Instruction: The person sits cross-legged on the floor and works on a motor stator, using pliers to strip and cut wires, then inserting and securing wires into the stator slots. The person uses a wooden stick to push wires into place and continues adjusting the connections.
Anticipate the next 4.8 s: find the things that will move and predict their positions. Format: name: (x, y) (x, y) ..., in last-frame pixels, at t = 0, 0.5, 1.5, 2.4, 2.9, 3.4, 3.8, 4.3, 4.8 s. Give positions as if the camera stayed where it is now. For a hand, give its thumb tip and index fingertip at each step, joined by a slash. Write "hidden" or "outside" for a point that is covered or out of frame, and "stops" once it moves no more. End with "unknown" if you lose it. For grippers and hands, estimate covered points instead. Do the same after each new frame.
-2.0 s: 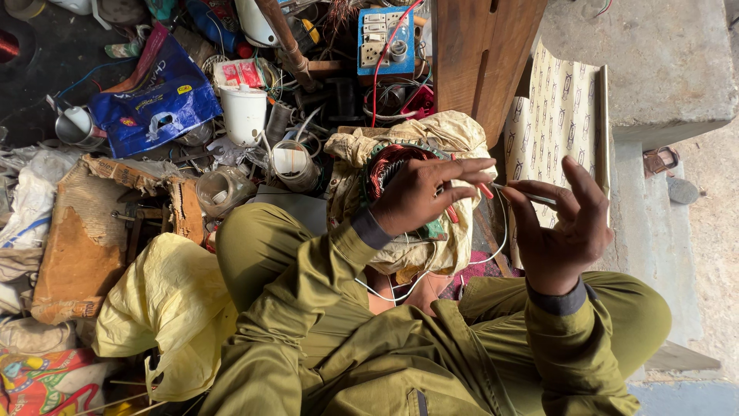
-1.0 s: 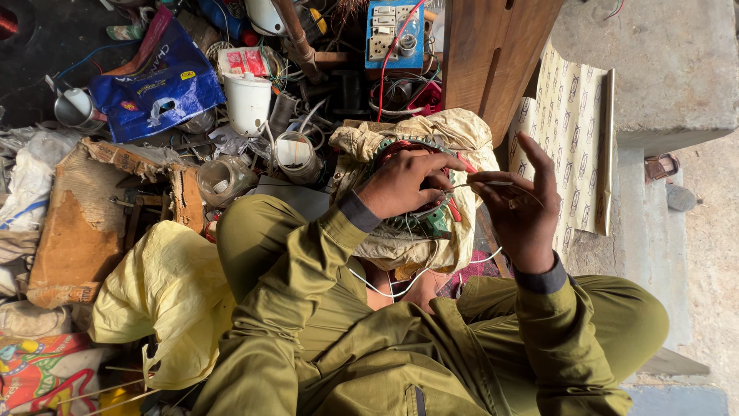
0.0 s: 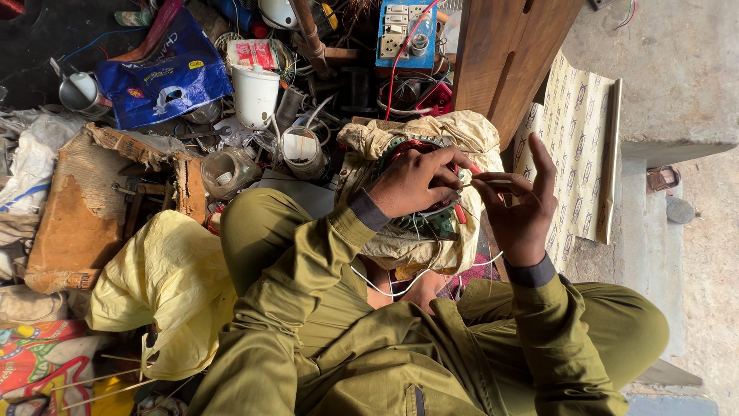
white insulated lead wire: (464, 185) (461, 188) (467, 185) (436, 209) (430, 212) (433, 221) (439, 214) stops
left hand: (456, 195)/(468, 168) (454, 185)/(477, 148) (477, 181)/(462, 176) (429, 201)/(423, 193) (431, 208)/(432, 197) (431, 219)/(432, 192) (436, 216)/(442, 189) (435, 219)/(449, 203) (439, 216)/(449, 205)
right hand: (475, 184)/(531, 137) (471, 190)/(528, 146) (454, 197)/(465, 190) (454, 216)/(448, 208) (448, 210)/(442, 200) (445, 223)/(443, 212) (444, 227)/(445, 216) (443, 226)/(446, 216) (447, 221)/(520, 272)

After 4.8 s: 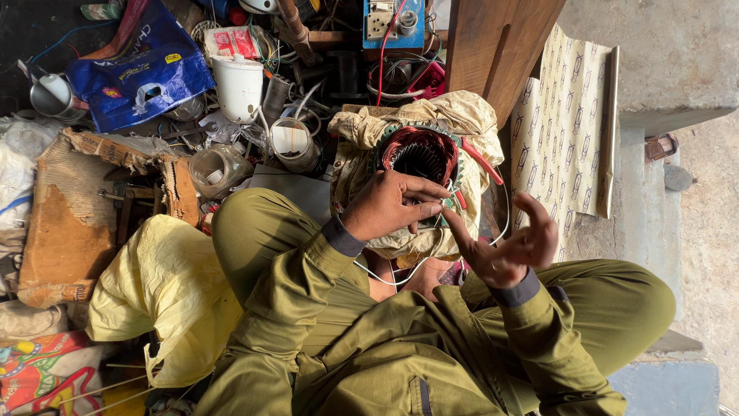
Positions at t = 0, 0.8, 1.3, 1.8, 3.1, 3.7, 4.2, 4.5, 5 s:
white insulated lead wire: (443, 202) (449, 202) (449, 197) (448, 191) (451, 187) (456, 183) stops
left hand: (439, 207)/(449, 194) (440, 207)/(455, 181) (443, 201)/(453, 191) (442, 191)/(424, 168) (446, 191)/(420, 179) (450, 186)/(420, 183) (452, 188)/(426, 175) (452, 188)/(421, 183) (453, 190)/(424, 181)
right hand: (448, 212)/(527, 266) (451, 214)/(454, 209) (458, 211)/(455, 200) (458, 199)/(460, 192) (506, 194)/(533, 177) (466, 191)/(466, 177) (484, 205)/(461, 185) (472, 185)/(468, 187) (495, 203)/(472, 183)

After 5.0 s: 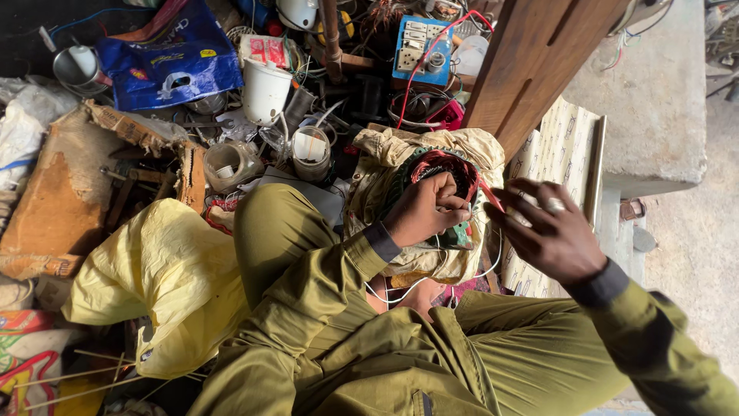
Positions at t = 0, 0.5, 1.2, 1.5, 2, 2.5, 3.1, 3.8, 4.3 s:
right hand: (507, 230)/(490, 208) (497, 208)/(488, 218) (482, 223)/(480, 210) (518, 207)/(543, 190) (486, 225)/(482, 211) (491, 215)/(506, 196) (492, 218)/(489, 213) (486, 216)/(478, 209) (492, 215)/(516, 246)

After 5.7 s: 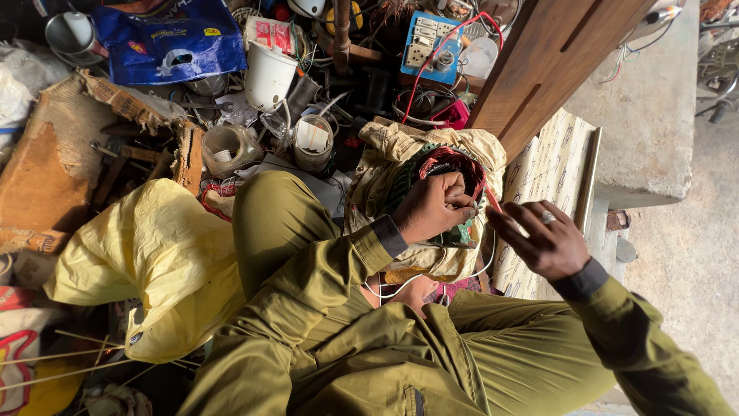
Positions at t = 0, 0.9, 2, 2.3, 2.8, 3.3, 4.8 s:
red-handled pliers: (488, 198) (488, 198) (488, 198) (488, 198) (488, 198) (490, 194) (509, 235)
white insulated lead wire: (478, 208) (478, 205) (478, 207) (479, 210) (479, 219) (477, 224) (470, 216)
left hand: (473, 211)/(448, 201) (473, 210)/(449, 203) (474, 207)/(448, 200) (473, 212)/(448, 204) (482, 222)/(485, 211) (479, 220)/(476, 211) (465, 218)/(465, 200)
right hand: (505, 227)/(490, 212) (502, 218)/(513, 216) (499, 227)/(484, 215) (488, 217)/(484, 224) (510, 200)/(509, 197) (453, 215)/(477, 183) (494, 261)/(492, 241)

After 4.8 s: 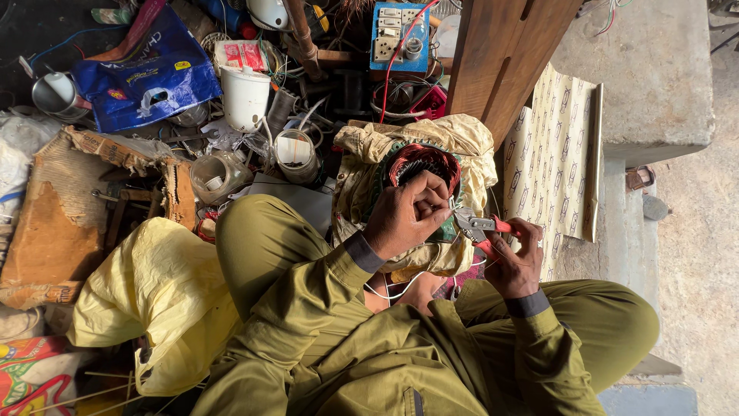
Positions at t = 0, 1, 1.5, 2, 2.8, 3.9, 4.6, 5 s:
red-handled pliers: (482, 229) (488, 234) (479, 196) (471, 193) stops
white insulated lead wire: (451, 209) (453, 207) (456, 210) (451, 206) (436, 214) stops
left hand: (448, 211)/(444, 193) (452, 212)/(458, 200) (459, 220)/(453, 195) (443, 217)/(444, 179) (430, 223)/(433, 175) (418, 219)/(430, 207) stops
right hand: (494, 248)/(487, 228) (489, 253)/(492, 235) (484, 227)/(489, 200) (467, 211)/(471, 185) (447, 218)/(443, 210) (444, 218)/(438, 209) (446, 216)/(444, 204) (454, 224)/(439, 209)

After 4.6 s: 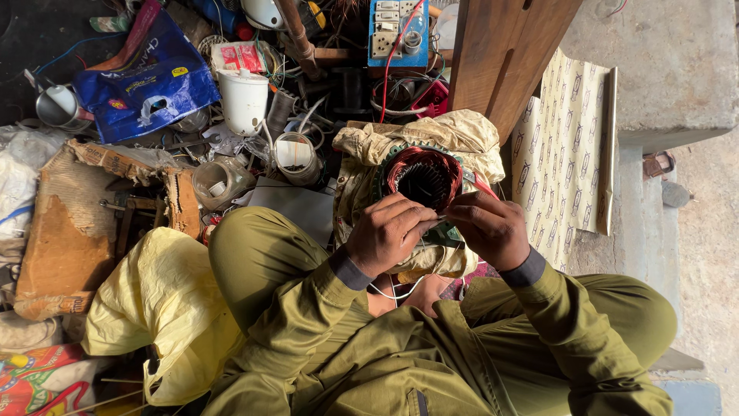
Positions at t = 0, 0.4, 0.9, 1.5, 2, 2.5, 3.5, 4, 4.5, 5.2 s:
white insulated lead wire: (442, 217) (439, 217) (439, 213) (443, 205) (426, 205) (420, 203) (423, 206) (421, 213) (424, 208) (425, 215)
left hand: (430, 221)/(430, 214) (425, 223)/(430, 212) (427, 220)/(430, 198) (451, 206)/(436, 202) (428, 192)/(415, 207) (415, 218)/(405, 207) (418, 197)/(408, 197) (402, 227)/(402, 201) (415, 216)/(415, 210) (417, 219)/(414, 213)
right hand: (450, 221)/(447, 210) (458, 229)/(442, 214) (454, 213)/(447, 195) (450, 206)/(449, 199) (442, 202)/(443, 195) (436, 200)/(437, 191) (445, 201)/(437, 193) (433, 223)/(429, 208) (447, 209)/(430, 198) (441, 215)/(432, 207)

